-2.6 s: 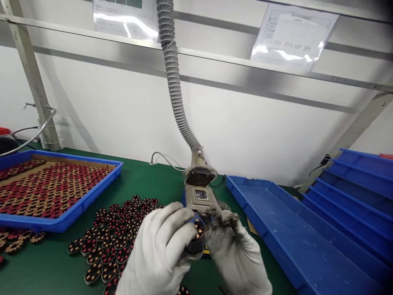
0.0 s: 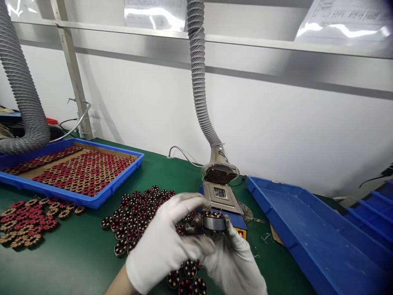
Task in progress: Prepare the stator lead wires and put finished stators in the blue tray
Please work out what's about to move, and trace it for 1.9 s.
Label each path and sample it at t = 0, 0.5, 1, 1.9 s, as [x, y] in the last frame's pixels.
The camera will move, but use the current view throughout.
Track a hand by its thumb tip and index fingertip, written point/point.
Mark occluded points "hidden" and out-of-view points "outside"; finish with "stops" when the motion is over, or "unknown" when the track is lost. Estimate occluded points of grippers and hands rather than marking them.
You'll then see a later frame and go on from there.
round stator with copper windings: [214, 221] [209, 227] [211, 231] [214, 227]
left hand: [199, 232]/[206, 203] [181, 209]/[187, 200] [176, 210]/[182, 205] [188, 206]/[188, 202]
right hand: [227, 221]/[213, 214] [220, 228]/[206, 213] [223, 236]/[212, 215] [210, 233]/[229, 229]

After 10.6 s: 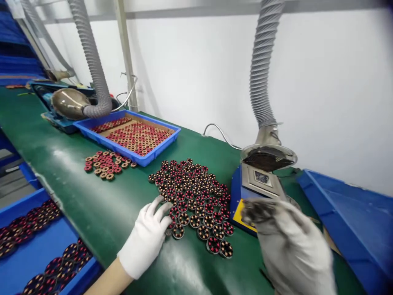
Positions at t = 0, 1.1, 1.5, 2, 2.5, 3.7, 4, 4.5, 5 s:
round stator with red windings: [166, 223] [281, 217] [277, 207] [273, 199] [273, 204] [253, 198] [257, 200] [266, 202] [263, 205]
left hand: [165, 223]/[172, 221] [273, 216]/[284, 205] [255, 206]/[279, 200] [249, 197]/[271, 196] [262, 206]/[280, 199] [242, 189]/[256, 181] [234, 180]/[246, 181] [258, 204]/[272, 195] [232, 178]/[244, 177]
right hand: [266, 207]/[259, 200] [289, 219]/[294, 217] [288, 209]/[288, 192] [275, 204]/[270, 188] [283, 203]/[263, 192] [264, 202]/[252, 191] [270, 202]/[259, 191] [280, 200]/[268, 196] [285, 206]/[259, 193]

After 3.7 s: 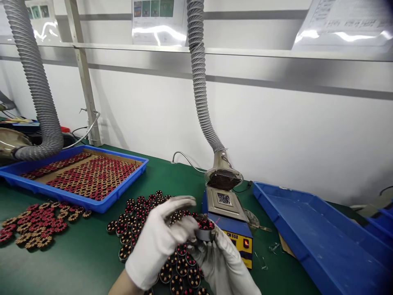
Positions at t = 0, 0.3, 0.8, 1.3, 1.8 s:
round stator with red windings: [205, 229] [207, 231] [210, 233] [208, 238] [208, 236]
left hand: [191, 224]/[200, 213] [184, 216]/[192, 216] [205, 237]/[212, 226] [181, 216]/[188, 213] [183, 217]/[189, 213]
right hand: [212, 232]/[205, 221] [214, 232]/[208, 220] [220, 227]/[213, 225] [221, 234]/[205, 225] [221, 237]/[210, 222]

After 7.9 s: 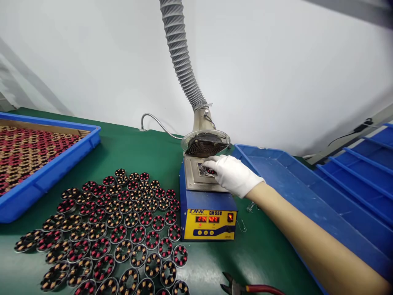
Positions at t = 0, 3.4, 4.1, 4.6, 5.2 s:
right hand: [216, 171]/[203, 167] [237, 256]/[175, 262] unknown

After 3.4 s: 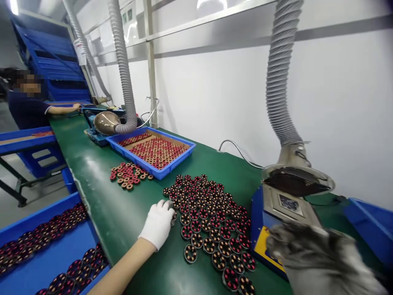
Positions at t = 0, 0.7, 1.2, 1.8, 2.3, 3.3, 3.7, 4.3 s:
round stator with copper windings: [172, 217] [332, 233] [303, 247] [305, 251] [298, 244] [291, 231] [286, 231] [280, 223]
left hand: [170, 220]/[174, 217] [314, 250]/[313, 222] [267, 243]/[304, 234] [316, 264]/[315, 240] [286, 245]/[299, 235] [269, 225]/[289, 222] [276, 234]/[297, 224] [262, 214]/[277, 217]
right hand: [324, 233]/[274, 224] [387, 242]/[348, 215] [327, 268]/[317, 234] [324, 258]/[316, 244] [351, 249]/[342, 231] [319, 231]/[311, 215] [306, 235]/[291, 221] [284, 232]/[274, 210]

